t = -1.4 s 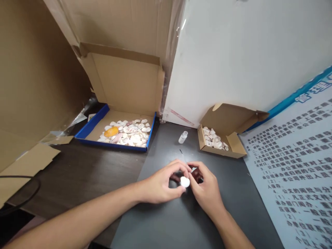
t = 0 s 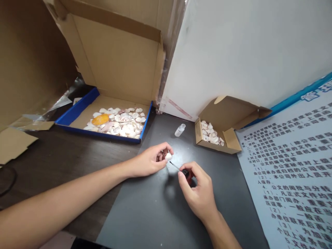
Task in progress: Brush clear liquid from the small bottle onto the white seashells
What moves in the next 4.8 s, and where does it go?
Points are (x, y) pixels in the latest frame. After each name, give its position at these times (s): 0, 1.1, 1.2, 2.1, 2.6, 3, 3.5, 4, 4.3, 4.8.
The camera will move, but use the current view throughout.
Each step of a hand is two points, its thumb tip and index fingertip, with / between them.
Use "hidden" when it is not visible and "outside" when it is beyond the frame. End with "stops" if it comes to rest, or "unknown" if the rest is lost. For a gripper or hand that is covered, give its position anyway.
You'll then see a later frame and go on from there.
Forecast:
white seashell: (169, 157) (167, 160) (166, 160) (167, 158) (168, 158) (169, 162) (169, 163) (168, 165) stops
left hand: (170, 161)/(172, 157) (169, 162)/(170, 160) (169, 162)/(171, 159) (169, 162)/(171, 157) (171, 163)/(169, 157) (169, 167)/(169, 161) (168, 168)/(168, 164) (168, 171)/(167, 166) (170, 171)/(170, 167) (170, 174)/(166, 168)

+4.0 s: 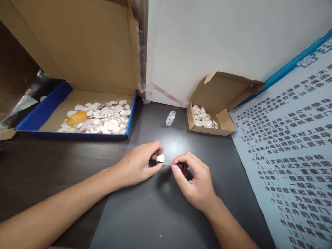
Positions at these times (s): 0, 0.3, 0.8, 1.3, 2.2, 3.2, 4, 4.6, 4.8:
small brush with black cap handle: (175, 166) (174, 164) (177, 164) (179, 160) (183, 154) (181, 150) (184, 151) (183, 146) (178, 148)
white seashell: hidden hidden hidden hidden hidden hidden (144, 128) (161, 143) (159, 144)
left hand: (161, 163)/(159, 158) (163, 163)/(163, 159) (164, 166)/(159, 160) (163, 163)/(163, 158) (201, 120)/(205, 121) (117, 116)/(118, 117) (146, 126)/(140, 125) (165, 145)/(158, 143) (166, 147)/(162, 144)
right hand: (176, 165)/(176, 168) (177, 165)/(177, 168) (178, 165)/(177, 167) (180, 161)/(179, 164) (182, 156)/(181, 154) (186, 150)/(180, 154) (191, 148)/(187, 159) (181, 143)/(184, 153) (176, 146)/(180, 154)

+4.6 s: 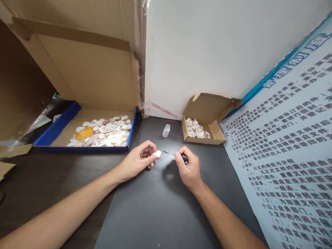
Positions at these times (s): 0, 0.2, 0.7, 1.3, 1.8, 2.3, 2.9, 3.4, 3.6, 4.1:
small brush with black cap handle: (177, 156) (173, 157) (173, 157) (172, 157) (173, 156) (170, 159) stops
left hand: (161, 155)/(156, 153) (162, 157)/(159, 154) (159, 153)/(156, 157) (159, 158)/(157, 158) (159, 159)/(157, 159) (158, 159)/(156, 160) (158, 157)/(156, 159) (158, 158)/(155, 159) stops
right hand: (175, 153)/(179, 162) (171, 156)/(175, 163) (171, 155)/(174, 161) (170, 156)/(172, 161) (171, 156)/(172, 160) (168, 158)/(169, 162) (170, 157)/(169, 159) (168, 160)/(168, 162) stops

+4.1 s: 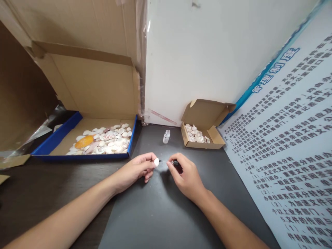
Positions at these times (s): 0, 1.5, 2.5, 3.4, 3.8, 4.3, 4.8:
left hand: (159, 164)/(155, 166) (161, 164)/(156, 168) (160, 166)/(155, 169) (158, 166)/(152, 164) (160, 165)/(155, 161) stops

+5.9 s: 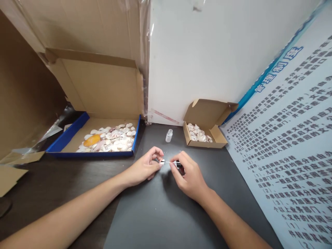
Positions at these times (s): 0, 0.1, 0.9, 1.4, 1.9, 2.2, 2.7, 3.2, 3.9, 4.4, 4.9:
left hand: (165, 163)/(162, 158) (165, 163)/(161, 158) (163, 164)/(161, 159) (161, 164)/(159, 156) (159, 165)/(160, 156) (160, 164)/(159, 156) (160, 163)/(159, 155) (160, 161)/(158, 155) stops

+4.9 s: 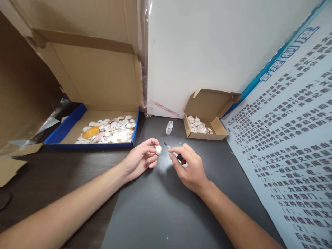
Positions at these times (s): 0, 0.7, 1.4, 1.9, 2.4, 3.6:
small brush with black cap handle: (176, 154) (173, 155) (168, 158) (170, 156) (166, 158) (174, 152)
left hand: (159, 151)/(158, 145) (159, 149)/(157, 142) (159, 148)/(153, 143) (158, 147)/(151, 144) (159, 147)/(147, 148) (158, 154)/(157, 150)
right hand: (172, 156)/(168, 155) (169, 157)/(166, 155) (167, 161)/(163, 157) (168, 159)/(164, 157) (167, 161)/(162, 160) (173, 157)/(171, 155)

